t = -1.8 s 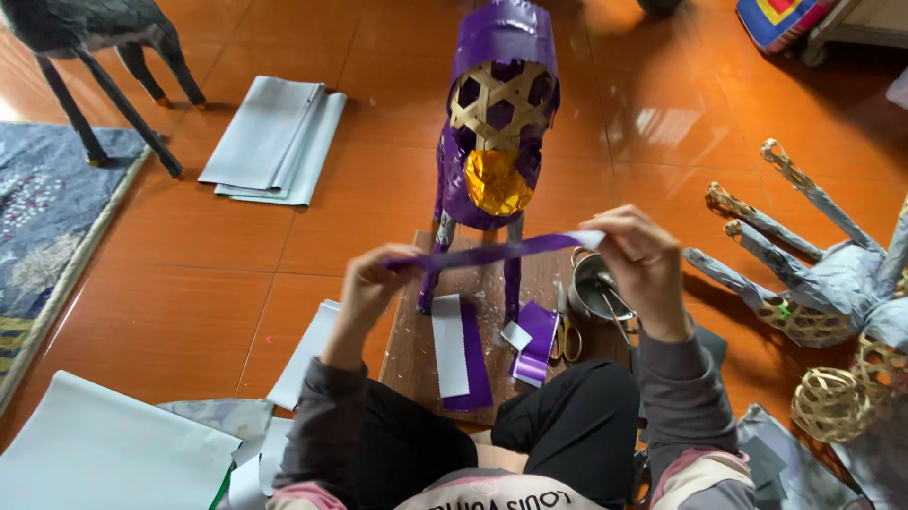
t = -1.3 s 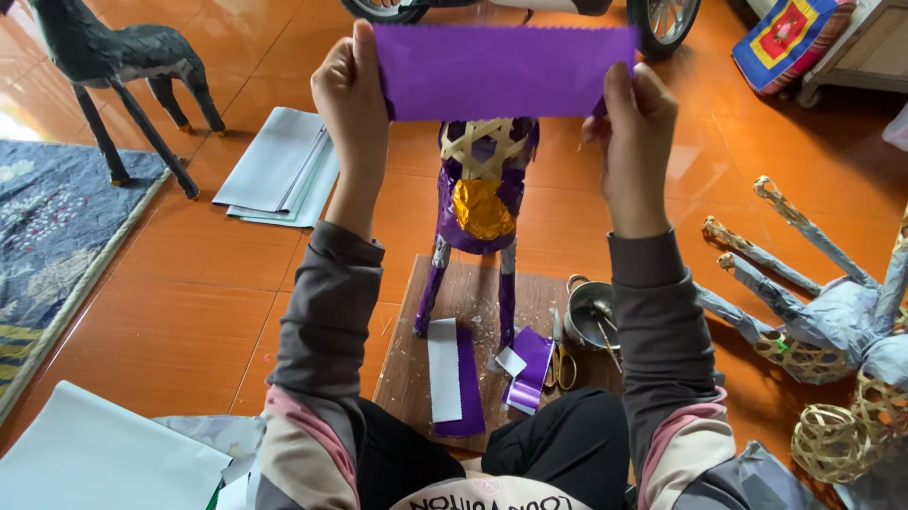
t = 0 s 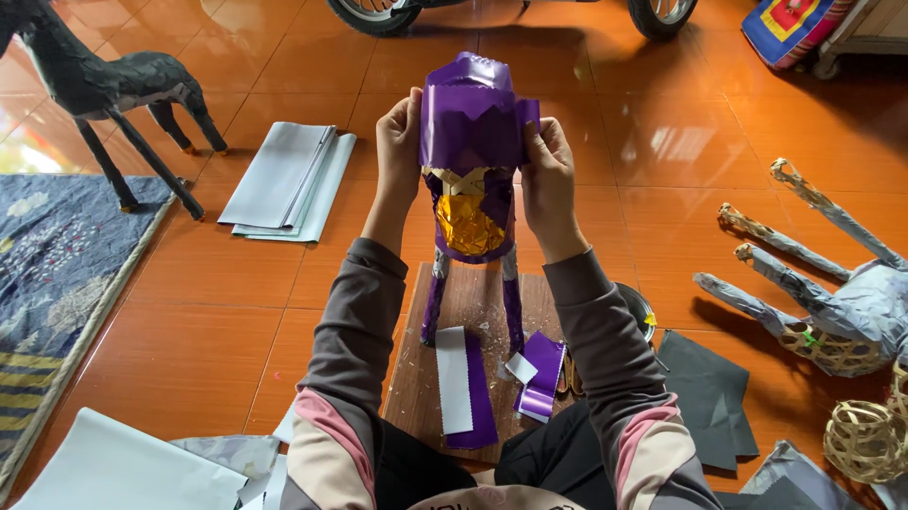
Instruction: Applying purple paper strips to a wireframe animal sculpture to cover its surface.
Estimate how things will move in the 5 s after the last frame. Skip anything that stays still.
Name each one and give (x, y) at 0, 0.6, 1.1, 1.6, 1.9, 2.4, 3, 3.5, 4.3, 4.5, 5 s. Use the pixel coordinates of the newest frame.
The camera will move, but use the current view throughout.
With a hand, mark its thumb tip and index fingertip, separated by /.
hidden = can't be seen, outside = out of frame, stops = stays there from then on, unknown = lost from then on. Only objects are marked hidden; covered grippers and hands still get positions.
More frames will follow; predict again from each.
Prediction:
wooden glue applicator stick: (614, 339) (614, 339) (614, 339) (614, 339) (614, 339) (614, 339) (622, 330) (574, 327) (575, 327) (557, 337) (458, 353)
left hand: (415, 92)/(416, 130) (403, 126)/(413, 94) (416, 136)/(423, 128) (366, 237)/(382, 217) (418, 390)/(418, 387) (459, 412)/(436, 408) (456, 420)/(434, 406) (441, 412)/(435, 399) (440, 399)/(438, 395) (444, 400)/(441, 396) (460, 412)/(447, 405)
right hand: (531, 124)/(530, 142) (551, 133)/(548, 94) (502, 165)/(513, 131) (534, 263)/(538, 250) (451, 435)/(445, 407) (461, 425)/(456, 418) (613, 361)/(615, 353) (571, 365)/(576, 356) (579, 365)/(570, 357) (569, 372)/(554, 369) (490, 381)/(478, 367)

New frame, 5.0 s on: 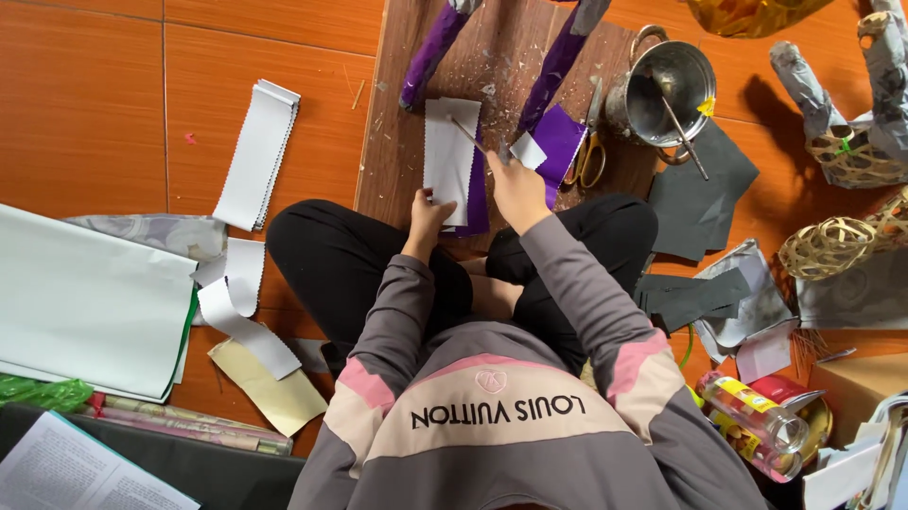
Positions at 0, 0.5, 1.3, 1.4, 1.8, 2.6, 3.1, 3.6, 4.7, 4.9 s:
purple paper strip with white back: (450, 160) (445, 149) (443, 167) (442, 165) (443, 163) (439, 166) (434, 164) (446, 164) (569, 208) (566, 234)
wooden glue applicator stick: (470, 137) (472, 231) (473, 149) (460, 140) (487, 145) (485, 147) (469, 160) (504, 125) (693, 164) (693, 164)
left hand: (454, 199)/(436, 188) (442, 192)/(441, 195) (443, 201)/(435, 204) (444, 202)/(434, 204) (442, 205)/(427, 207) (438, 205)/(424, 207) (435, 202)/(420, 204) (443, 195)/(444, 197) (505, 138)/(519, 141) (498, 150)/(503, 145)
right hand: (505, 176)/(491, 155) (501, 275)/(497, 256) (493, 203)/(484, 171) (485, 196)/(473, 166) (502, 202)/(494, 169) (504, 199)/(493, 169) (501, 206)/(491, 191) (528, 183)/(516, 165) (572, 174)/(577, 162) (573, 165)/(572, 166)

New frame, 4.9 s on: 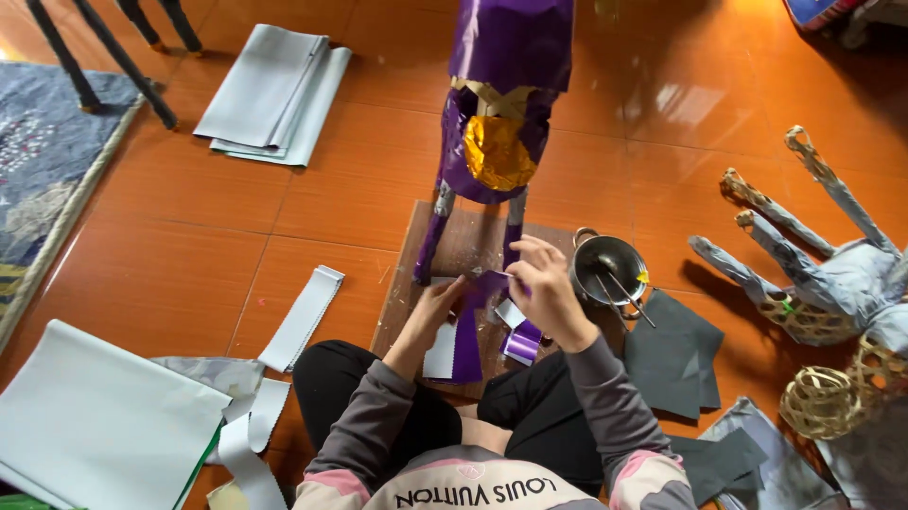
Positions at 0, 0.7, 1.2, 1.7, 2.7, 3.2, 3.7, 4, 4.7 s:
purple paper strip with white back: (485, 289) (508, 101) (502, 84) (507, 76) (507, 80) (510, 102) (507, 117) hidden hidden
purple paper strip with white back: (441, 350) (441, 350) (441, 350) (441, 350) (441, 350) (441, 350) (441, 350) (441, 350) (450, 319)
left hand: (470, 279)/(477, 281) (378, 67)/(395, 96) (394, 38)/(413, 66) (437, 22)/(450, 47) (453, 72)/(436, 18) (473, 138)/(455, 104) (477, 134)/(441, 83) (420, 268)/(414, 259) (442, 358)/(431, 347)
right hand: (512, 279)/(508, 277) (636, 90)/(618, 99) (601, 74)/(583, 101) (587, 54)/(569, 70) (583, 84)/(600, 39) (551, 119)/(583, 78) (532, 137)/(566, 102) (507, 302)/(509, 285) (617, 309)/(618, 308)

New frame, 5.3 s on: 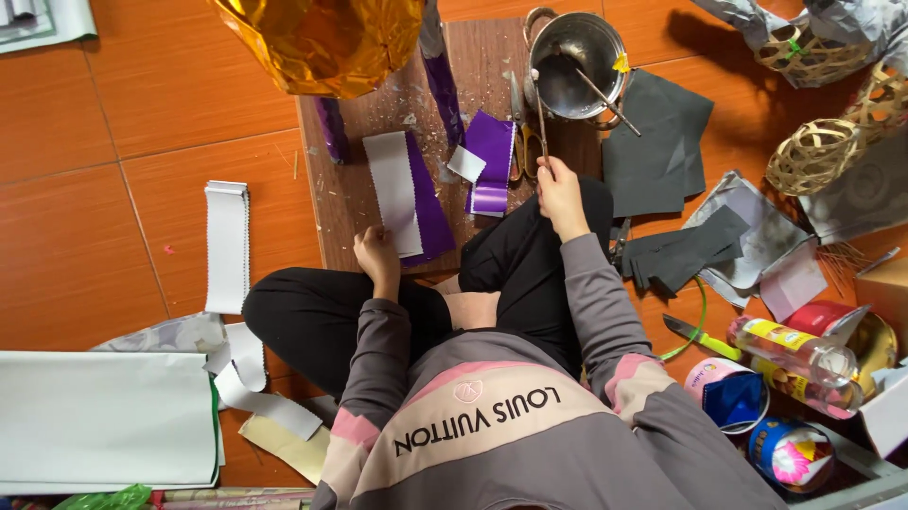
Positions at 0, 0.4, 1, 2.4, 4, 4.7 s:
purple paper strip with white back: (393, 194) (391, 198) (393, 199) (404, 205) (275, 309) outside
wooden glue applicator stick: (541, 120) (517, 136) (395, 183) (423, 195) (606, 193) (606, 193)
left hand: (386, 232)/(381, 228) (395, 227)/(390, 227) (399, 228)/(399, 230) (415, 237)/(413, 240) (244, 225)/(233, 139) outside
right hand: (543, 164)/(538, 158) (532, 186)/(523, 176) (438, 226)/(418, 207) (462, 229)/(445, 211) (431, 190)/(427, 194) outside

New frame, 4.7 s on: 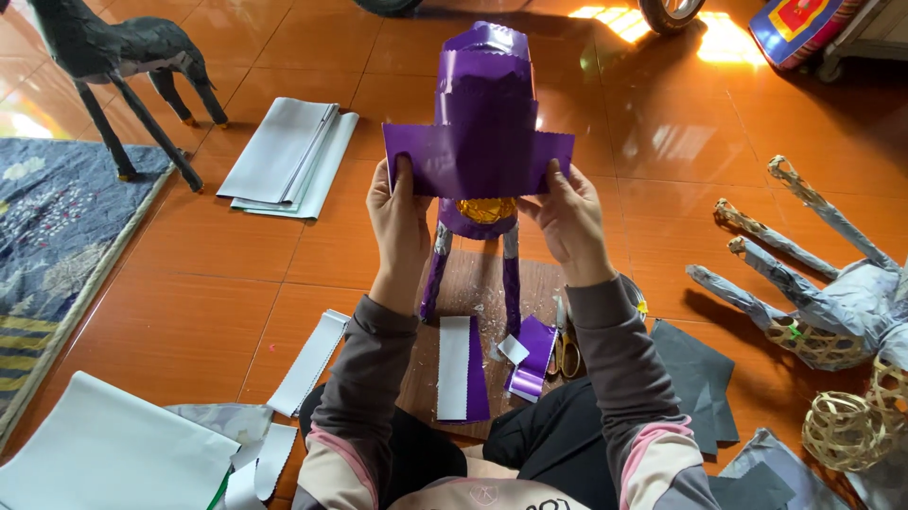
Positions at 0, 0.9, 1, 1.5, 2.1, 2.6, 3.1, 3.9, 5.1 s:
purple paper strip with white back: (480, 162) (479, 169) (478, 168) (476, 171) (483, 171) (484, 174) (491, 170) (488, 173) (499, 172)
left hand: (401, 164)/(408, 158) (436, 147)/(428, 133) (437, 145)/(430, 132) (450, 150)/(442, 144) (433, 163)/(429, 146) (425, 147)/(465, 133) (468, 186)/(440, 147) (509, 196)/(434, 142) (525, 202)/(465, 136)
right hand: (553, 162)/(541, 166) (526, 168)/(512, 164) (526, 169)/(513, 164) (515, 164)/(510, 162) (537, 188)/(541, 162) (524, 189)/(526, 152) (485, 197)/(546, 157) (547, 159)/(520, 133) (545, 138)/(508, 124)

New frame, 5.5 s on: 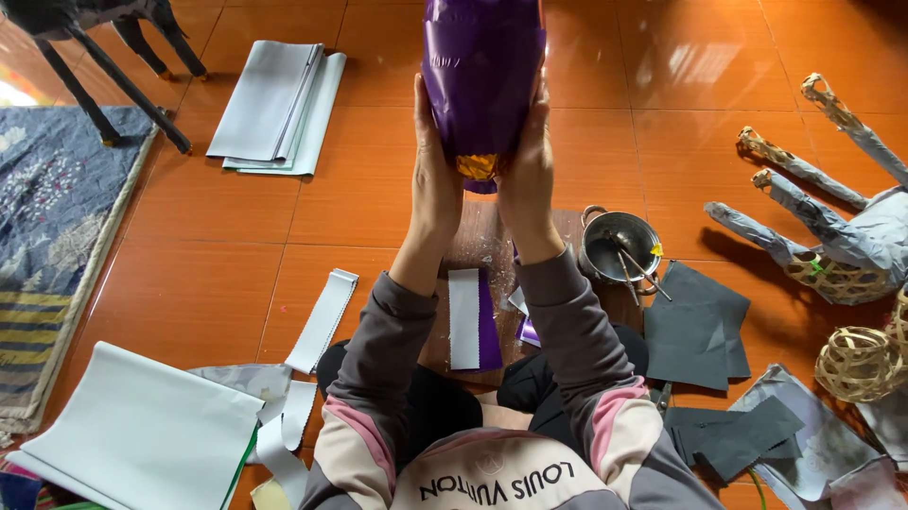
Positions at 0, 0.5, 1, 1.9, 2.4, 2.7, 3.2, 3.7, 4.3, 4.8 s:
purple paper-covered animal sculpture: (482, 92) (482, 92) (482, 92) (482, 92) (482, 92) (482, 92) (482, 92) (481, 93) (486, 136) (448, 94)
purple paper strip with white back: (481, 111) (484, 115) (484, 113) (479, 117) (482, 117) (481, 115) (483, 111) (477, 112) (441, 140) (259, 71)
left hand: (420, 119)/(419, 77) (424, 111)/(437, 74) (452, 117)/(443, 81) (495, 181)/(499, 175) (463, 200)/(461, 173) (473, 167)/(440, 116) (479, 166)/(444, 116) (488, 153)/(478, 124) (533, 216)/(495, 194) (440, 152)/(418, 146)
right hand: (531, 112)/(541, 71) (534, 147)/(511, 108) (518, 145)/(511, 104) (524, 149)/(518, 136) (529, 160)/(528, 146) (490, 169)/(523, 137) (486, 163)/(525, 116) (517, 228)/(517, 212) (613, 320)/(591, 303) (604, 312)/(591, 297)

